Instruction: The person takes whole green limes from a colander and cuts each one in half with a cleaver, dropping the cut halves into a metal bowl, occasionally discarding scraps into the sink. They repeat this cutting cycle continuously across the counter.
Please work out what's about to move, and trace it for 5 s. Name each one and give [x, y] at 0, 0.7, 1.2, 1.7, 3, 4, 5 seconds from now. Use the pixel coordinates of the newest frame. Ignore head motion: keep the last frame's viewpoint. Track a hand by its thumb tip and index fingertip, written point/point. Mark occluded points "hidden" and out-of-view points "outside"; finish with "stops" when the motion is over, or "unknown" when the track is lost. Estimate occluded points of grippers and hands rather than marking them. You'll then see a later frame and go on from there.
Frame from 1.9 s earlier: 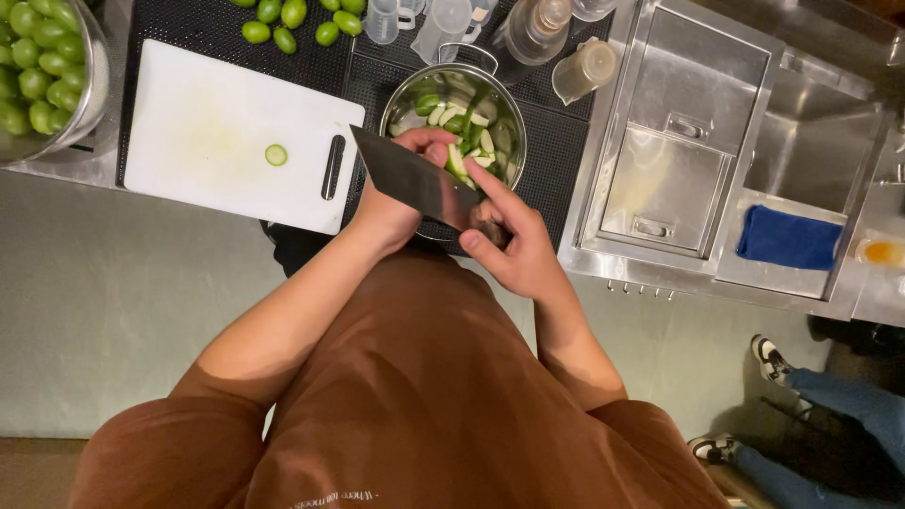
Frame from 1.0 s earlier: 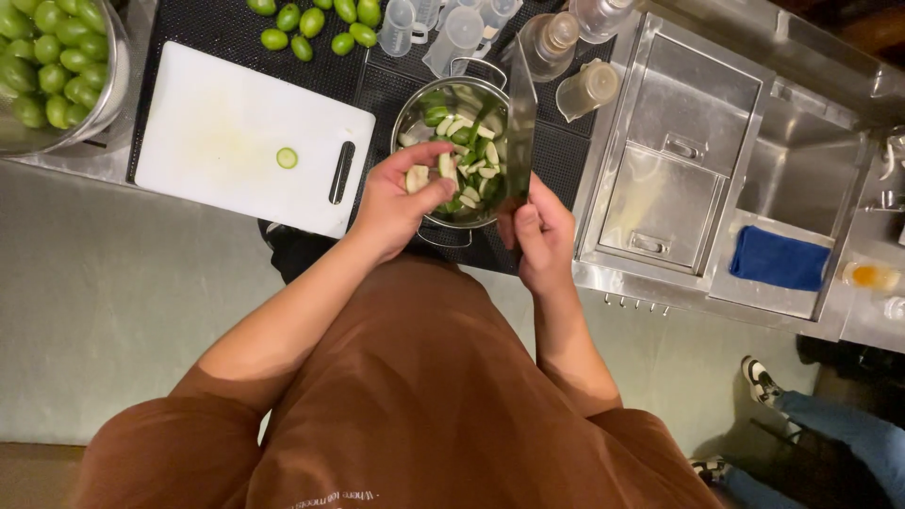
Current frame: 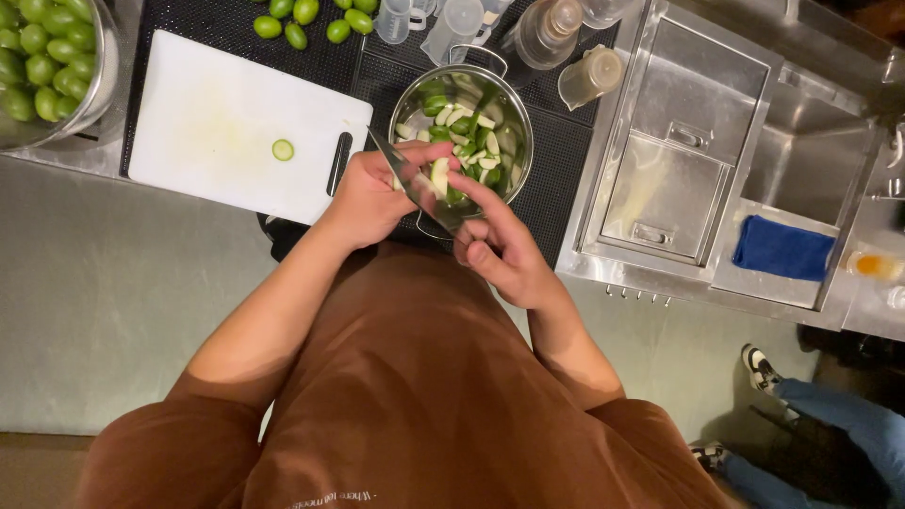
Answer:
steel cleaver: [419, 187] [425, 193] [429, 177] [400, 204] [389, 196] [392, 182] [420, 222]
partly cut green fruit with pale flesh: [436, 175] [449, 179] [456, 173] [448, 180] [445, 179] [445, 178] [444, 195]
left hand: [435, 193]/[448, 150] [447, 190]/[449, 153] [450, 174]/[457, 150] [432, 202]/[439, 166] [427, 166]/[442, 154] [429, 186]/[428, 157] [436, 190]/[429, 179]
right hand: [472, 251]/[455, 179] [462, 257]/[469, 177] [461, 251]/[471, 168] [437, 256]/[464, 160] [436, 254]/[457, 159] [441, 251]/[457, 164] [463, 273]/[452, 184]

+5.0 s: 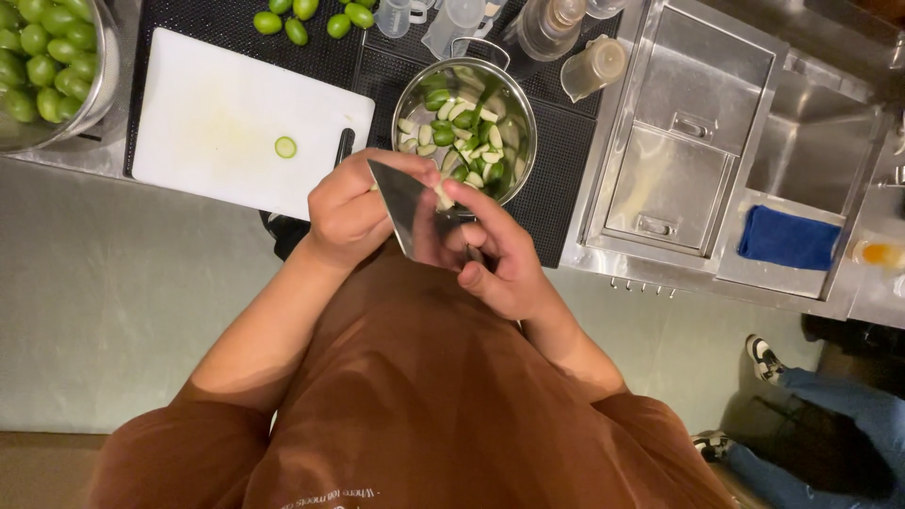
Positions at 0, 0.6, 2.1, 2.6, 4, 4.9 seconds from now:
steel cleaver: [419, 221] [402, 236] [413, 189] [407, 215] [553, 102] outside
partly cut green fruit with pale flesh: [443, 194] [434, 186] [448, 175] [445, 186] [388, 139] outside
left hand: [435, 189]/[427, 178] [431, 203]/[440, 162] [439, 202]/[450, 148] [448, 232]/[446, 168] [416, 120]/[416, 102] outside
right hand: [462, 273]/[451, 182] [456, 284]/[453, 185] [464, 251]/[467, 166] [455, 265]/[465, 178] [553, 177]/[517, 149] outside

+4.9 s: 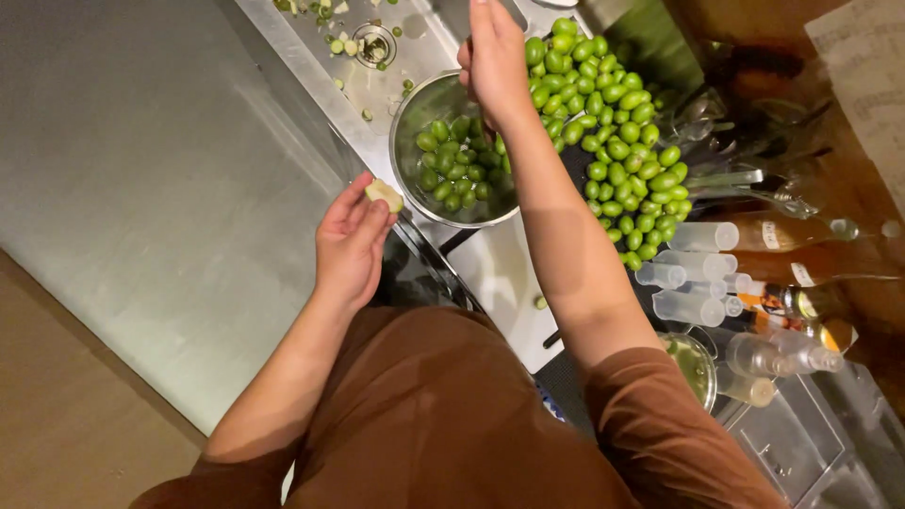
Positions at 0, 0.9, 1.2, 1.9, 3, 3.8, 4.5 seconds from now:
steel cleaver: [488, 28] [478, 197] [485, 194] [496, 225] [512, 226] [509, 229] [477, 216]
partly cut green fruit with pale flesh: [383, 195] [479, 205] [480, 210] [512, 220] [534, 220] [525, 214] [516, 219]
left hand: [379, 207]/[372, 177] [469, 229]/[469, 194] [472, 223]/[470, 201] [506, 228]/[522, 194] [510, 248]/[551, 200] [507, 237]/[540, 187] [497, 242]/[505, 222]
right hand: outside/[462, 19] [502, 261]/[491, 201] [514, 262]/[496, 212] [514, 288]/[520, 230] [535, 289]/[542, 230] [540, 285]/[539, 224] [503, 278]/[544, 213]

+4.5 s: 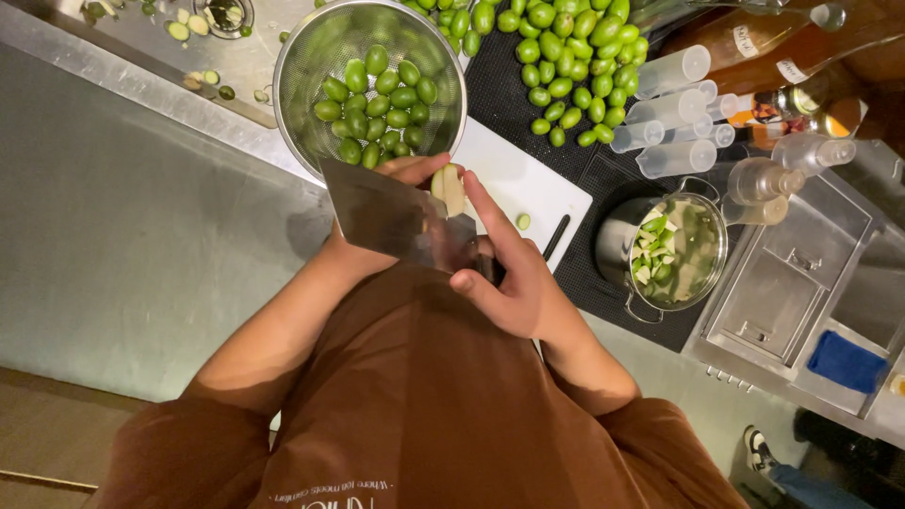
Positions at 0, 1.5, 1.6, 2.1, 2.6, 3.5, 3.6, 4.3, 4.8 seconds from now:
steel cleaver: [396, 216] [412, 214] [406, 212] [415, 180] [400, 180] [542, 149] [594, 163] [745, 283] [764, 271]
partly cut green fruit with pale flesh: [448, 188] [453, 200] [451, 197] [456, 187] [448, 183] [450, 174] [465, 177] [684, 277] [697, 250]
left hand: [437, 220]/[435, 199] [442, 220]/[436, 198] [448, 223]/[443, 185] [462, 226]/[458, 180] [446, 213]/[442, 160] [456, 182]/[466, 151] [473, 182]/[478, 155] [669, 285]/[693, 268] [695, 243]/[710, 224]
right hand: [450, 280]/[474, 179] [459, 278]/[476, 185] [448, 277]/[471, 187] [446, 257]/[482, 176] [437, 253]/[471, 174] [555, 230]/[511, 196] [596, 241]/[556, 200] [733, 329]/[680, 352] [785, 330]/[736, 279]

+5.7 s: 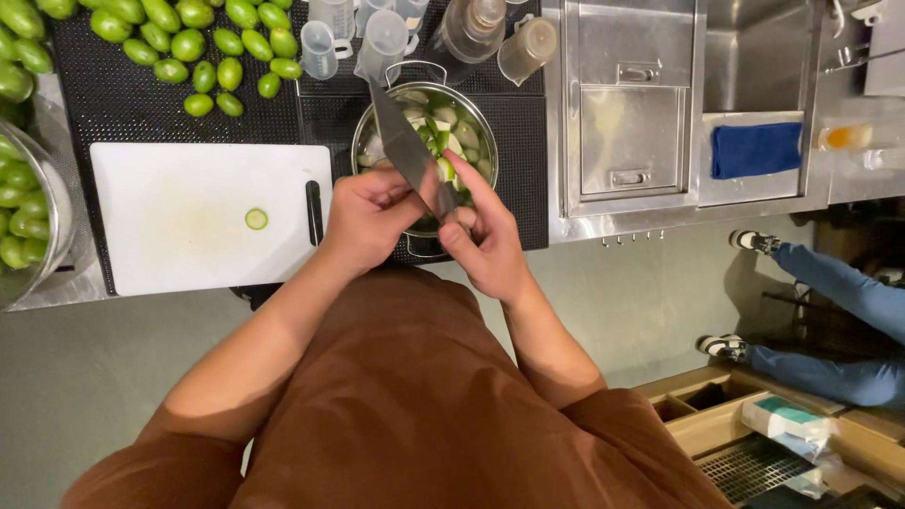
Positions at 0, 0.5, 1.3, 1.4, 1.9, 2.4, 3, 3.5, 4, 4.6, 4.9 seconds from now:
steel cleaver: [410, 153] [467, 122] [413, 109] [395, 106] [319, 157] [313, 231] [277, 214] [266, 215] [281, 191] [263, 212] [262, 216]
partly cut green fruit with pale flesh: [443, 170] [314, 184] [102, 177] outside hidden hidden hidden hidden hidden hidden hidden
oval green fruit: hidden hidden hidden hidden hidden hidden [251, 220] [261, 222] [255, 232] [252, 201] [248, 204]
left hand: [426, 199]/[432, 189] [322, 201]/[326, 165] [126, 162]/[107, 154] outside [68, 10]/outside outside [254, 235]/[245, 222] [261, 237]/[258, 219] [258, 250]/[253, 221] [253, 226]/[238, 205] [246, 216]/[245, 205]
right hand: [440, 229]/[456, 156] [485, 180]/[483, 138] [435, 162]/[417, 150] [413, 163]/[395, 143] [319, 216]/[345, 187] [285, 284]/[341, 252] [304, 264]/[310, 254] [306, 276]/[305, 265] [302, 240]/[308, 226] [294, 261]/[303, 248] [293, 265]/[302, 253]

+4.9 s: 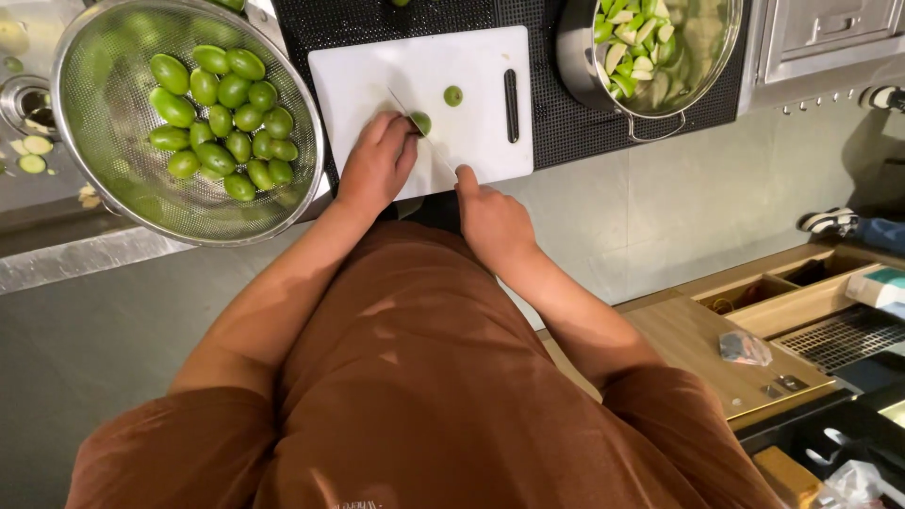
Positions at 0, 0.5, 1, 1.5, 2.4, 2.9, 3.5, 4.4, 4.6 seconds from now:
steel cleaver: [427, 139] [415, 110] [473, 167] [455, 147] [411, 108] [443, 156] [448, 138] [434, 126] [423, 109]
left hand: [414, 138]/[415, 126] [419, 146]/[427, 120] [419, 153]/[426, 132] [429, 148]/[417, 125] [420, 142]/[415, 128] [414, 137]/[424, 131] [436, 140]/[425, 119] stops
right hand: [460, 192]/[465, 179] [452, 171]/[450, 151] [503, 228]/[509, 217] [478, 200]/[485, 191] [451, 166]/[451, 154] [476, 204]/[482, 196] [470, 189]/[481, 192] [469, 188]/[473, 182] [457, 172]/[459, 164]

